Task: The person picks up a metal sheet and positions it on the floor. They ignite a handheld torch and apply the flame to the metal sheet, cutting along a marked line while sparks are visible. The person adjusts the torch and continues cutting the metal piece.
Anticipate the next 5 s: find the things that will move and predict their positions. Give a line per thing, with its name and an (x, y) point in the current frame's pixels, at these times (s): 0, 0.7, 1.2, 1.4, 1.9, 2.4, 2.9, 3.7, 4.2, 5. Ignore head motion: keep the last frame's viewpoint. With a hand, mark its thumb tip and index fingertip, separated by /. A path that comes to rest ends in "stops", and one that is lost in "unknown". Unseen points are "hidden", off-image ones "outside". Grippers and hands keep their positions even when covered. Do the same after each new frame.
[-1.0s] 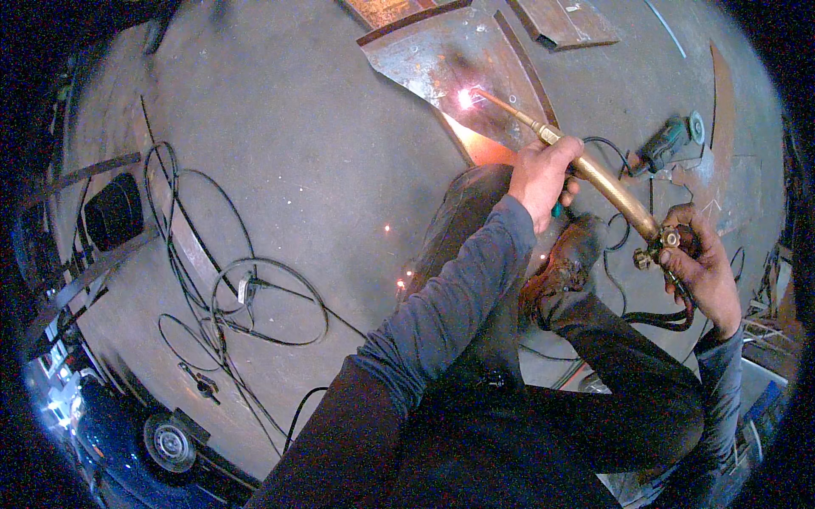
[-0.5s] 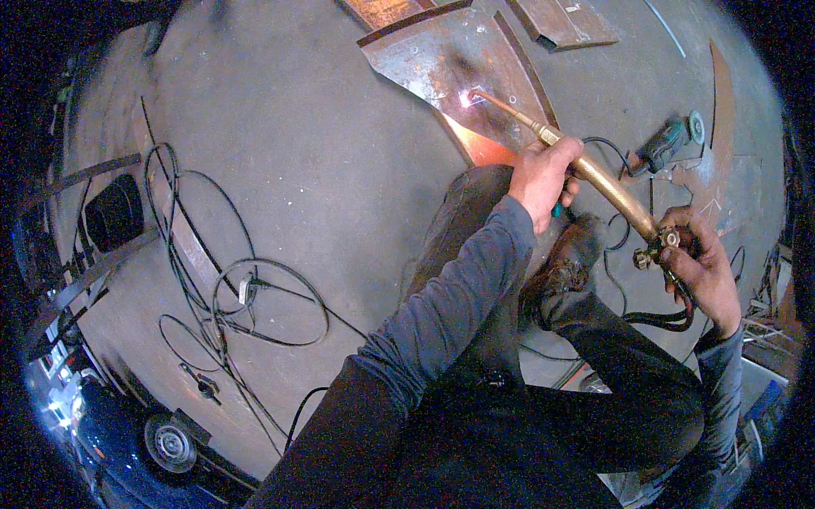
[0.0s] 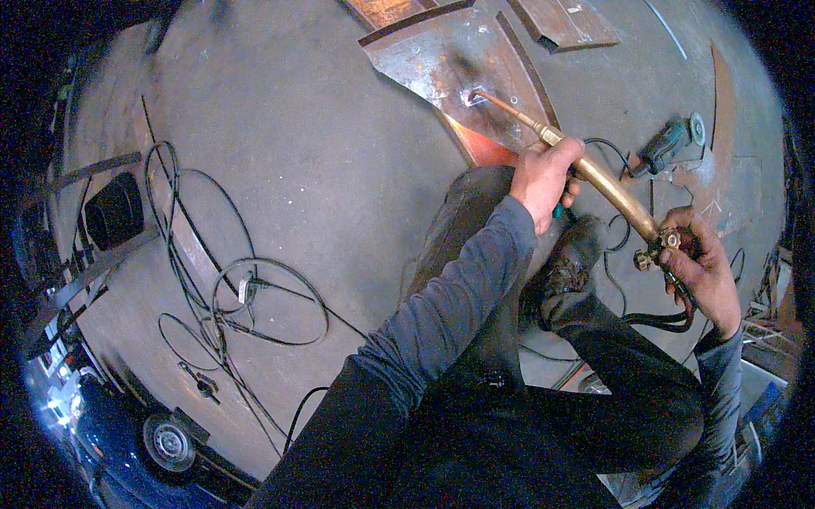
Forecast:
brass gas cutting torch: (596, 176) (596, 176) (595, 177) (596, 178) (605, 178) (630, 182) (732, 170) (745, 181) (788, 209) (794, 221)
small green lighter: (556, 210) (557, 210) (557, 211) (558, 211) (565, 211) (589, 206) (565, 179) outside hidden hidden
left hand: (575, 142)/(576, 156) (575, 142)/(576, 157) (575, 143)/(576, 158) (575, 144)/(575, 160) (581, 139)/(581, 154) (616, 142)/(612, 153) (574, 176)/(584, 160) outside (593, 244)/(598, 230) (387, 237)/(385, 232)
right hand: (661, 254)/(667, 231) (661, 255)/(666, 229) (663, 256)/(666, 229) (662, 258)/(665, 231) (668, 266)/(668, 239) (679, 290)/(675, 254) (759, 290)/(747, 268) (768, 313)/(754, 288) (791, 289)/(780, 267) (773, 247)/(760, 237)

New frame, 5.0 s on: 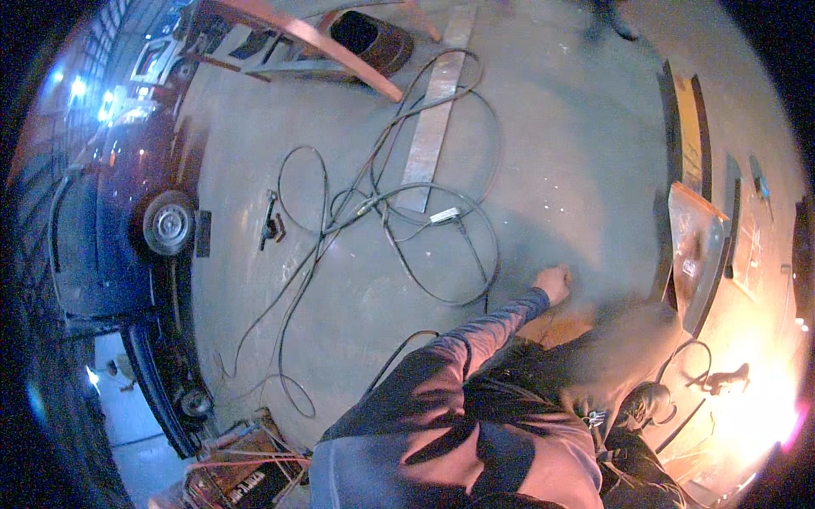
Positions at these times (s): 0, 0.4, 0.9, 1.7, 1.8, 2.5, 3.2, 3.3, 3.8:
left hand: (564, 285)/(564, 280) (546, 282)/(541, 276) (544, 281)/(539, 275) (560, 278)/(555, 270) (558, 278)/(554, 271) (542, 293)/(540, 296) (302, 414)/(305, 405) (295, 415)/(298, 409) (262, 395)/(267, 382)

